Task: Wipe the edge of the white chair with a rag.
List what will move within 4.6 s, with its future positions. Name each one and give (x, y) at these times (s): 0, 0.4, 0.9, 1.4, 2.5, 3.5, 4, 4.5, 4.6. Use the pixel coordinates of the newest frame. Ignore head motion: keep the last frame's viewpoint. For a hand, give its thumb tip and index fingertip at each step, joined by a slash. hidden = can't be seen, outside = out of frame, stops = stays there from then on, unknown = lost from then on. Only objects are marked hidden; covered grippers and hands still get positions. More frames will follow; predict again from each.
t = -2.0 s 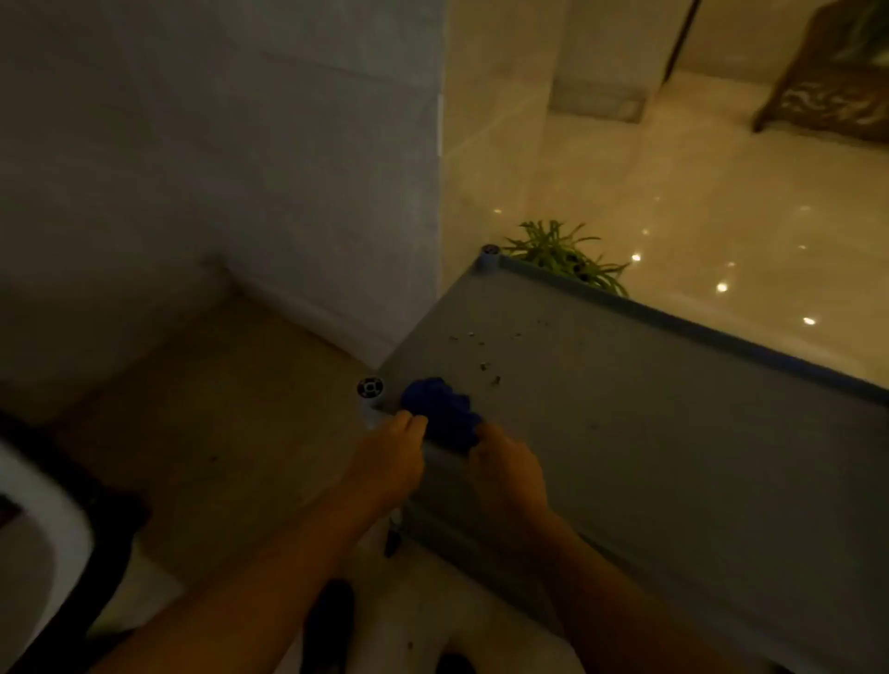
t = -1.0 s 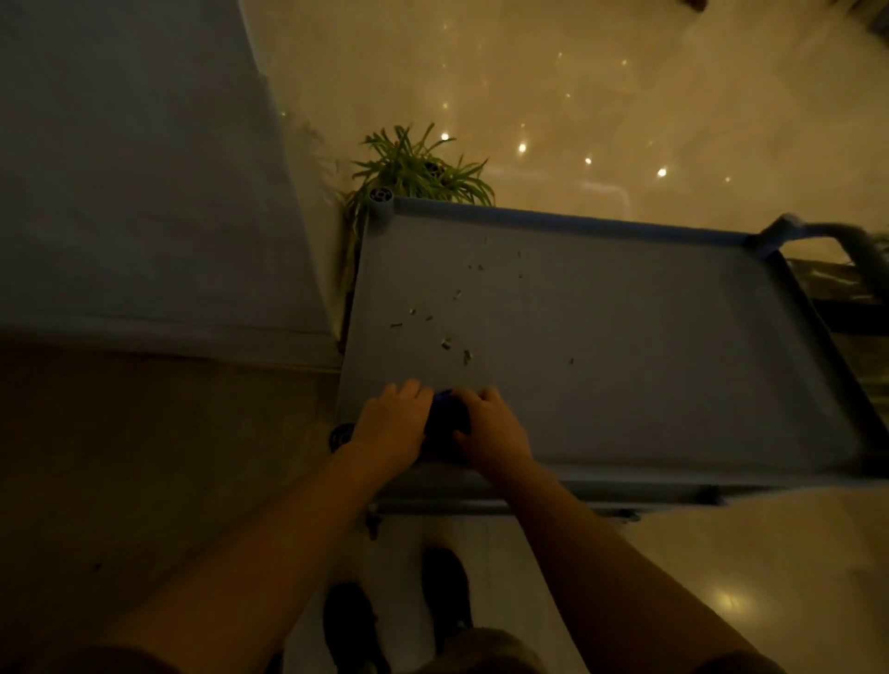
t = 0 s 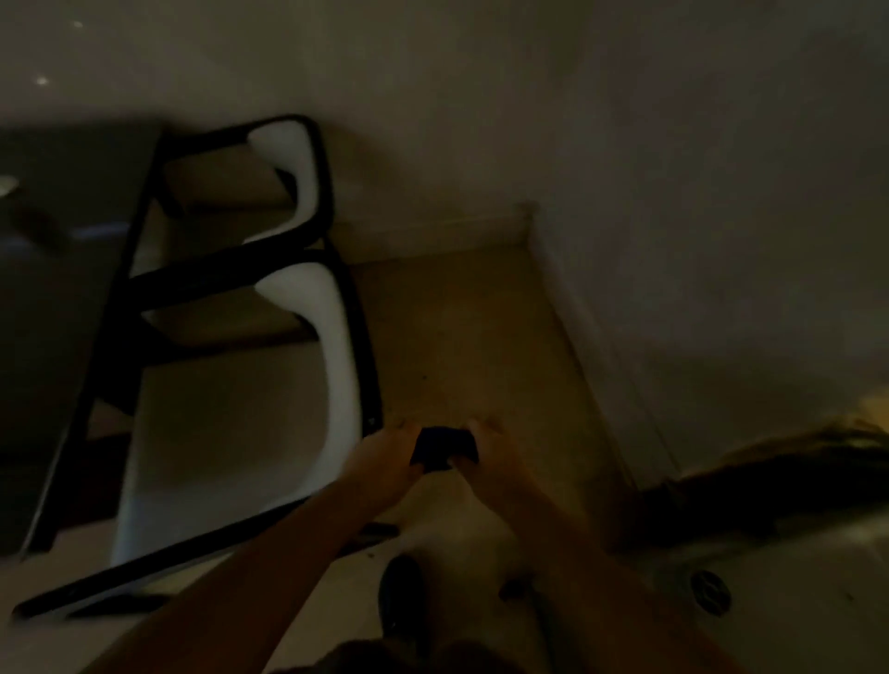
blue rag: (444, 447) (366, 458) (368, 456) (372, 373) (331, 265) (363, 464) (369, 419) (350, 300) (342, 276)
left hand: (427, 455)/(417, 437) (349, 466)/(343, 448) (351, 462)/(343, 448) (358, 389)/(351, 383) (317, 271)/(315, 254) (350, 473)/(349, 449) (362, 422)/(350, 417) (338, 302)/(333, 297) (331, 280)/(328, 274)
right hand: (449, 451)/(457, 441) (371, 456)/(383, 448) (368, 454)/(389, 434) (370, 379)/(386, 372) (335, 264)/(334, 260) (361, 462)/(363, 444) (366, 420)/(371, 416) (354, 301)/(361, 301) (347, 280)/(352, 277)

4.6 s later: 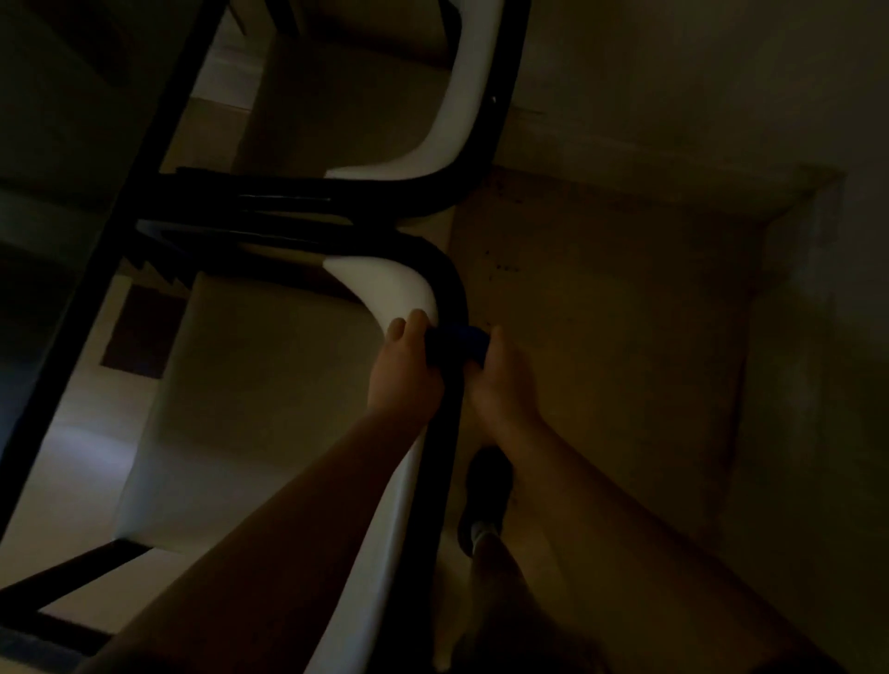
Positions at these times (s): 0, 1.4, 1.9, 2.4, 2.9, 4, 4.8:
blue rag: (457, 346) (486, 137) (519, 74) outside outside (488, 159) outside
left hand: (434, 352)/(431, 347) (466, 121)/(462, 116) (505, 53)/(497, 63) outside outside (469, 150)/(470, 131) outside
right hand: (462, 354)/(475, 342) (489, 144)/(505, 132) (519, 85)/(533, 82) outside outside (498, 170)/(511, 158) outside

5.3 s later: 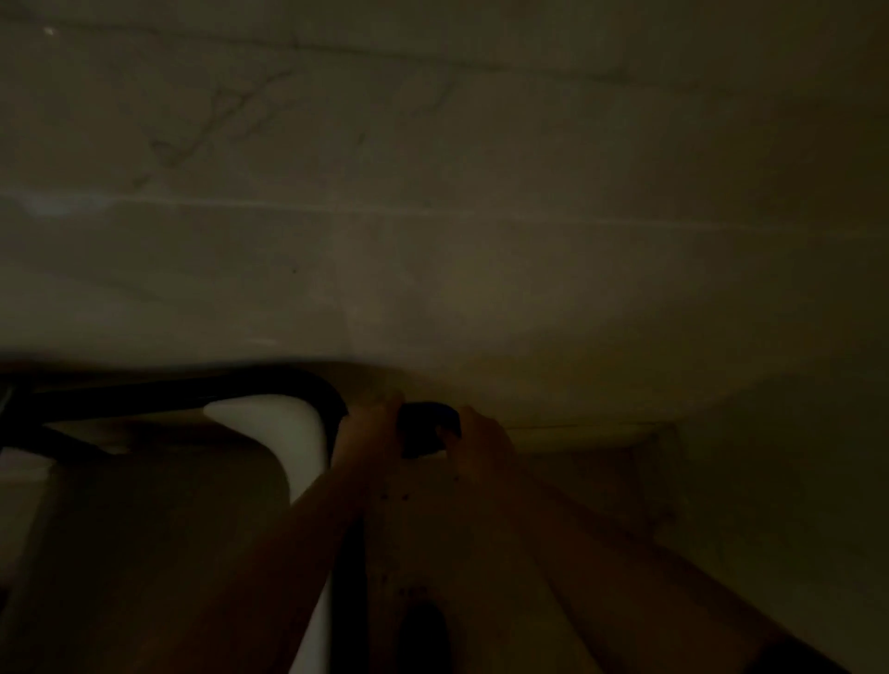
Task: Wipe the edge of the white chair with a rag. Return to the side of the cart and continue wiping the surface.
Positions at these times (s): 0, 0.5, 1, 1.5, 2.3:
blue rag: (425, 427) outside hidden hidden hidden
left hand: (396, 421)/(395, 414) outside unknown
right hand: (439, 424)/(452, 417) outside unknown

